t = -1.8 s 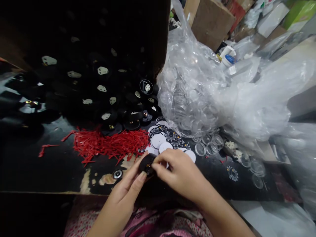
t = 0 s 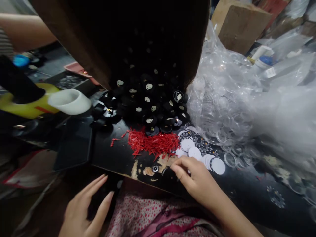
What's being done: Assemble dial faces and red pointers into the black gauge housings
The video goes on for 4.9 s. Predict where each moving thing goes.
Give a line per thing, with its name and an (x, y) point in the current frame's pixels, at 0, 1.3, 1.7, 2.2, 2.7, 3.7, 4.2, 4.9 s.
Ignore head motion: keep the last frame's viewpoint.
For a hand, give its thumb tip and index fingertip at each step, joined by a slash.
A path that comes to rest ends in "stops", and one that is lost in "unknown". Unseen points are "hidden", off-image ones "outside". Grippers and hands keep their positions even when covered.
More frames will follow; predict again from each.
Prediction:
black gauge housing: (150, 121) (166, 165) (168, 166) (166, 158) (174, 158) (154, 168) (161, 164) (171, 161)
black numbered dial face: hidden hidden (197, 148) (182, 160) (176, 161) (155, 168) (161, 164) (172, 162)
right hand: (175, 166)/(174, 172) (195, 156)/(195, 148) (196, 152)/(196, 144) (184, 161)/(182, 152) (184, 157)/(179, 155) (178, 154)/(178, 155) (176, 162)/(176, 165) (176, 166)/(176, 171)

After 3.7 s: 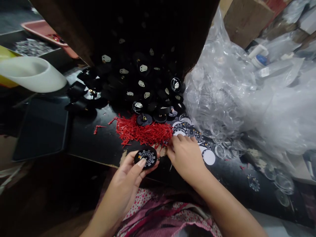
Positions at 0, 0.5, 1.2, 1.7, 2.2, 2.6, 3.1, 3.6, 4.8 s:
black gauge housing: (146, 158) (153, 154) (164, 152) (164, 157) (166, 154) (171, 152) (174, 152) (178, 160) hidden
black numbered dial face: (146, 159) (154, 155) (165, 152) (166, 154) (167, 155) (170, 153) (174, 152) hidden hidden
red pointer: hidden (166, 150) (165, 155) (163, 162) (166, 154) (170, 152) (174, 151) hidden hidden
clear round gauge cover: hidden hidden hidden hidden hidden hidden (220, 133) (179, 164) hidden
left hand: (146, 156)/(147, 153) (154, 154)/(158, 147) (166, 154)/(166, 144) (167, 163)/(167, 153) (166, 159)/(166, 145) (167, 153)/(169, 147) (168, 150)/(171, 144) (180, 162)/(180, 149) unknown
right hand: (171, 145)/(171, 146) (169, 153)/(169, 155) (170, 157)/(170, 162) (172, 162)/(172, 171) (173, 156)/(169, 156) (175, 153)/(173, 156) (215, 134)/(212, 129) (182, 147)/(181, 155) (164, 158)/(164, 160)

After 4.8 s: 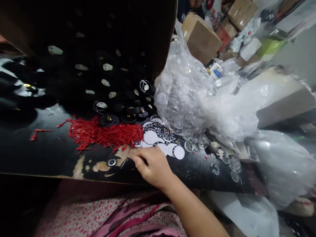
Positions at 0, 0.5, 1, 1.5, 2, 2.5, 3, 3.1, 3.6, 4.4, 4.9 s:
black gauge housing: outside outside (55, 134) (102, 156) (114, 167) (115, 163) (124, 157) (127, 158) (133, 161) (96, 160) (110, 155)
black numbered dial face: hidden hidden hidden hidden hidden (156, 135) (142, 154) (138, 156) (136, 163) (97, 160) (110, 155)
right hand: (131, 159)/(131, 163) (133, 159)/(131, 164) (141, 160)/(139, 167) (117, 162)/(113, 145) (147, 145)/(147, 133) (160, 135)/(157, 136) (147, 149)/(142, 145) (144, 151)/(139, 145) (141, 156)/(143, 155) (131, 148)/(135, 149) (134, 154)/(135, 157)

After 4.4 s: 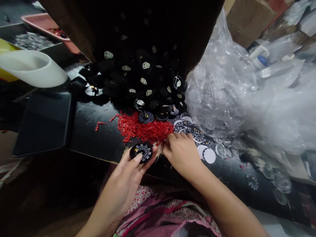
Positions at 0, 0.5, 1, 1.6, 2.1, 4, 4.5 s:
black gauge housing: (141, 153) (152, 150) (164, 150) (166, 155) (168, 154) hidden hidden
black numbered dial face: (142, 153) (152, 150) (165, 151) (166, 153) (168, 155) hidden hidden
left hand: (144, 150)/(148, 144) (151, 149)/(155, 142) (166, 154)/(166, 143) (166, 158)/(167, 147) (164, 154)/(166, 145) unknown
right hand: (165, 144)/(168, 145) (169, 151)/(171, 154) (171, 154)/(170, 159) (171, 159)/(176, 170) (174, 154)/(172, 157) (175, 151)/(169, 153) (179, 153)/(174, 155)

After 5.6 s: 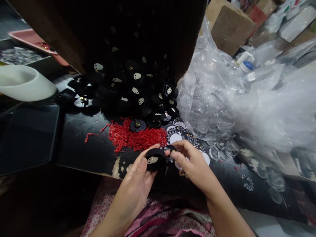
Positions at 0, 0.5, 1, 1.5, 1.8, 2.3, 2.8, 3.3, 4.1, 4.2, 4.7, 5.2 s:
black gauge housing: (155, 159) (164, 156) (167, 160) (166, 168) (140, 166) (142, 157) (138, 161) (148, 160) (157, 159) (158, 159) (156, 163) (160, 158)
black numbered dial face: (169, 152) (167, 159) (169, 162) (167, 170) (141, 166) (143, 158) (139, 161) (149, 160) (159, 159) stops
left hand: (146, 153)/(157, 147) (157, 154)/(162, 146) (166, 161)/(168, 151) (168, 169)/(169, 159) (148, 168)/(146, 158) (142, 157)/(146, 153) (142, 160)/(144, 153) (147, 159)/(149, 149) (160, 163)/(161, 153) (160, 163)/(161, 153) (159, 166)/(160, 154) (159, 161)/(160, 147)
right hand: (171, 152)/(170, 151) (176, 152)/(176, 155) (173, 156)/(176, 160) (172, 166)/(171, 160) (166, 159)/(162, 158) (166, 150)/(167, 152) (162, 153)/(162, 153) (163, 162)/(165, 164) (165, 163)/(166, 169) (165, 163)/(166, 169) (164, 166)/(165, 174) (165, 160)/(162, 159)

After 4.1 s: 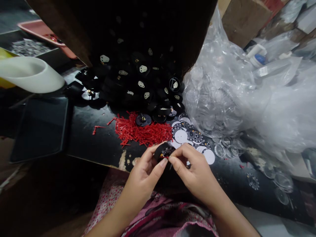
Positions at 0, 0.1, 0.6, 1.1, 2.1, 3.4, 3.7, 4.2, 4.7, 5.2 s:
black gauge housing: (164, 153) (164, 154) (162, 158) (165, 153) (173, 150) hidden hidden hidden hidden hidden
black gauge housing: (143, 120) (143, 120) (143, 120) (143, 120) (143, 120) (143, 120) (143, 120) (136, 109) (154, 150) (161, 143)
black numbered dial face: (165, 154) (165, 154) (166, 154) (167, 154) (173, 150) hidden hidden hidden hidden hidden
black numbered dial face: hidden hidden hidden hidden hidden hidden hidden hidden (180, 136) (176, 144)
red pointer: (166, 157) (166, 157) hidden hidden (173, 150) hidden hidden hidden hidden hidden
left hand: (166, 157)/(167, 148) (166, 158)/(167, 148) (165, 161)/(166, 149) (165, 156)/(166, 142) (166, 145)/(176, 146) (96, 167)/(99, 149) (143, 122)/(147, 112) (132, 114)/(135, 102) (148, 141)/(159, 142) (150, 138)/(164, 136)
right hand: (171, 158)/(172, 164) (171, 158)/(172, 164) (170, 161)/(171, 169) (171, 155)/(168, 154) (212, 127)/(209, 119) (163, 151)/(165, 160) (168, 158)/(170, 166) (166, 160)/(166, 167) (181, 142)/(181, 130) (182, 144)/(177, 143)

